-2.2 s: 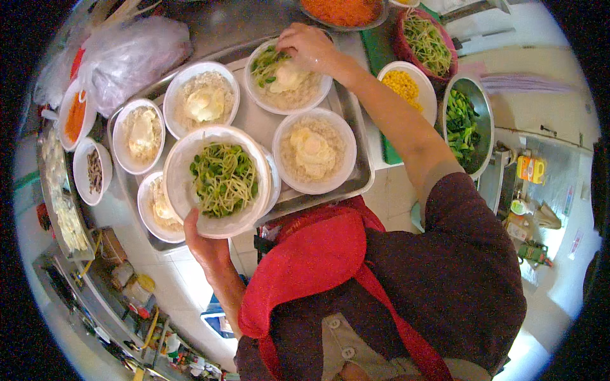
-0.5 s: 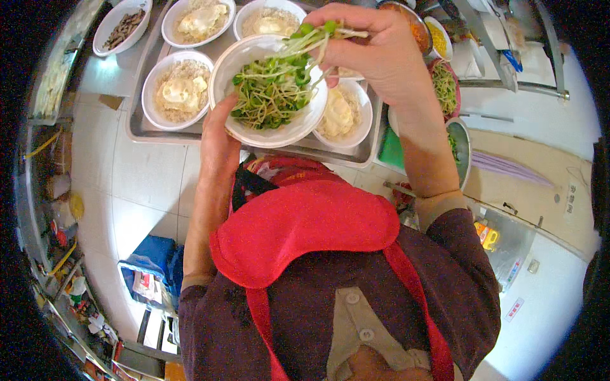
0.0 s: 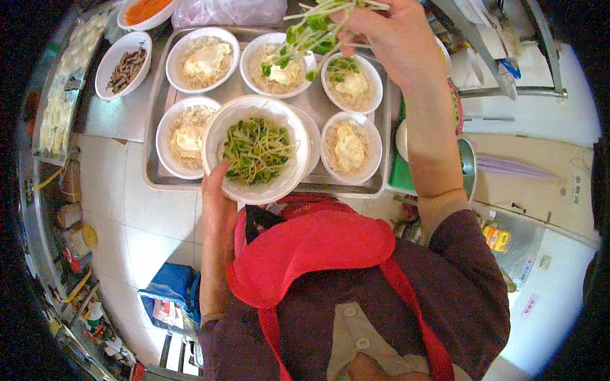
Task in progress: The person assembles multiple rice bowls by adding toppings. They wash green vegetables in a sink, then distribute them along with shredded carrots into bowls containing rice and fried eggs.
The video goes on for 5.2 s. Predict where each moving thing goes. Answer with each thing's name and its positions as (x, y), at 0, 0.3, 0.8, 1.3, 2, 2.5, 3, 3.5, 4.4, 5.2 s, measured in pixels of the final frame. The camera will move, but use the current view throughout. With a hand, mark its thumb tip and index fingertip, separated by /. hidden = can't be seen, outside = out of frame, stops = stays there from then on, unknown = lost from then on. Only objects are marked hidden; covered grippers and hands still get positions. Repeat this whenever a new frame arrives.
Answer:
white bowl of green sprouts: (256, 150) (233, 158) (227, 155) (229, 155) (219, 154) (218, 156) (226, 161) (265, 155) (218, 142) (148, 163)
bunch of green sprouts: (315, 29) (278, 33) (271, 52) (265, 52) (276, 50) (267, 51) (272, 45) stops
bunch of green sprouts: hidden hidden hidden hidden hidden hidden hidden hidden (209, 97) (188, 49)
left hand: (223, 163)/(225, 149) (201, 175)/(206, 163) (194, 174)/(200, 163) (198, 173)/(200, 162) (186, 172)/(190, 163) (186, 176)/(189, 165) (196, 183)/(200, 172) (231, 175)/(236, 158) (180, 159)/(192, 143) (120, 186)/(135, 175)
right hand: (337, 15)/outside (284, 25)/(278, 16) (294, 56)/(287, 44) (281, 50)/(284, 41) (293, 40)/(295, 35) (280, 56)/(277, 48) (263, 60)/(264, 56) (265, 180)/(257, 164) (219, 101)/(222, 90) (199, 47)/(194, 37)

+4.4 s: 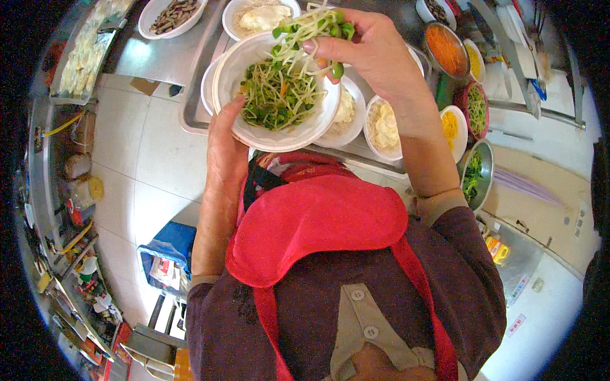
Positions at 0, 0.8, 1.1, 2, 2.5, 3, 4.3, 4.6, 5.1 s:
white bowl of green sprouts: (276, 91) (189, 104) (190, 98) (190, 99) (194, 102) (218, 101) (261, 105) (281, 114) (284, 125)
bunch of green sprouts: (310, 36) (255, 9) (257, 14) (256, 11) (249, 14) stops
bunch of green sprouts: hidden hidden hidden hidden hidden hidden (275, 87) (295, 90) (293, 115)
left hand: (236, 99)/(246, 89) (155, 121)/(170, 115) (155, 116)/(169, 113) (156, 116)/(168, 112) (160, 118)/(171, 115) (181, 116)/(191, 108) (226, 121)/(233, 105) (244, 131)/(249, 114) (254, 141)/(259, 125)
right hand: (311, 45)/(308, 38) (259, 3)/outside (274, 4)/outside (268, 1)/outside (266, 8)/(263, 8) outside (289, 91)/(270, 81) (307, 90)/(290, 74) (308, 113)/(291, 105)

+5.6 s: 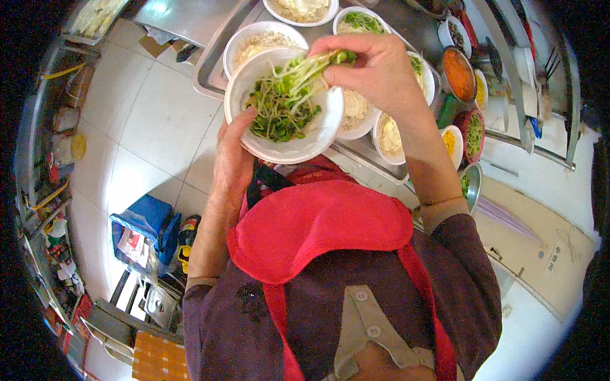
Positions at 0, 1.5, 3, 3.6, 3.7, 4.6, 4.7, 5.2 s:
white bowl of green sprouts: (283, 105) (254, 81) (184, 117) (188, 119) (187, 119) (183, 118) (182, 117) (176, 116)
bunch of green sprouts: (313, 70) (267, 58) (268, 44) (260, 42) (260, 43) (266, 40) (263, 40) (283, 40)
left hand: (248, 109)/(257, 100) (212, 91)/(225, 81) (153, 140)/(163, 126) (156, 141)/(166, 128) (155, 139)/(165, 127) (151, 138)/(161, 127) unknown
right hand: (322, 75)/(310, 56) (270, 62)/(257, 44) (283, 48)/(274, 36) (269, 40)/(265, 33) (269, 40)/(263, 34) (281, 31)/(278, 22) (274, 31)/(269, 23) (311, 23)/(299, 15)

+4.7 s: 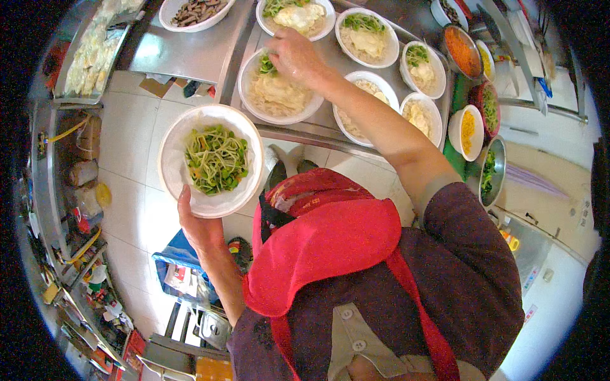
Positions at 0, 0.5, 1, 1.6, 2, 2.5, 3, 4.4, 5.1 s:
white bowl of green sprouts: (210, 160) (204, 161) (206, 158) (208, 154) (210, 152) (212, 157) (316, 156) (253, 144) (235, 164)
bunch of green sprouts: (268, 65) (289, 62) (282, 63) (282, 65) (232, 64) stops
bunch of green sprouts: hidden hidden hidden hidden hidden hidden hidden (376, 81) (323, 92)
right hand: (276, 54)/(269, 47) (311, 38)/(297, 32) (311, 66)/(311, 59) (305, 66)/(309, 61) (295, 68)/(288, 60) (225, 68)/(221, 54) (297, 150)/(284, 131) (363, 83)/(354, 67) (337, 91)/(322, 82)

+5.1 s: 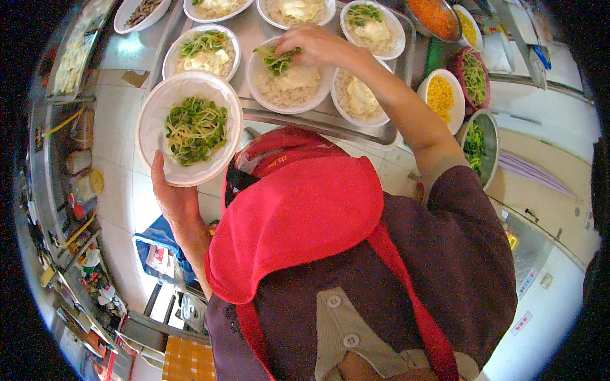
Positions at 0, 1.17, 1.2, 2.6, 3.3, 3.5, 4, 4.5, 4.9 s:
white bowl of green sprouts: (190, 129) (185, 123) (185, 123) (174, 120) (214, 94) (220, 106) (271, 121) (350, 118) (348, 116)
white bowl of rice and fried egg: (362, 95) (362, 95) (362, 95) (362, 95) (382, 99) (385, 105) (431, 119) stops
left hand: (157, 155)/(169, 139) (153, 147)/(164, 133) (153, 146)/(164, 133) (141, 138)/(157, 125) (175, 111)/(189, 98) (181, 123)/(194, 110) (230, 134)/(237, 119) (321, 117)/(315, 101) (321, 117)/(315, 100)
right hand: (295, 60)/(279, 52) (303, 59)/(308, 53) (302, 61)/(307, 54) (310, 51)/(304, 43) (391, 119)/(393, 112) (400, 105)/(398, 94) (406, 87)/(407, 77) (336, 118)/(331, 93) (366, 116)/(357, 90)

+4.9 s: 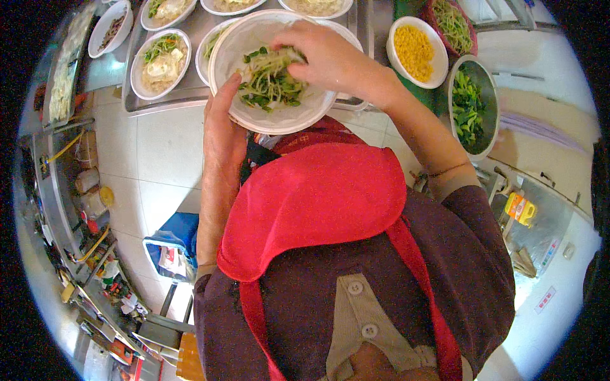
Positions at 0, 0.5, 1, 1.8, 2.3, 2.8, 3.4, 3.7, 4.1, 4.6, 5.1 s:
white bowl of green sprouts: (273, 72) (274, 69) (285, 67) (216, 98) (223, 101) (221, 98) (266, 78) (261, 82) (255, 86) (227, 106) (227, 106)
bunch of green sprouts: (278, 62) (289, 54) (308, 43) (303, 38) (303, 43) (305, 41) (294, 48) stops
small bunch of green sprouts: hidden hidden hidden hidden hidden hidden (266, 57) (281, 58) (308, 16) (295, 42) (297, 43)
left hand: (235, 78)/(241, 68) (238, 74)/(244, 65) (247, 71)/(253, 63) (181, 119)/(188, 109) (188, 120)/(194, 110) (186, 117)/(192, 107) (228, 88)/(232, 82) unknown
right hand: (291, 68)/(272, 45) (294, 62)/(278, 42) (303, 40)/(288, 24) (310, 28)/(301, 23) (327, 42)/(320, 32) (335, 44)/(333, 38) (277, 69)/(270, 62) (287, 54)/(281, 47) (316, 15)/(308, 7) (305, 40)/(299, 36) (302, 38)/(298, 34)

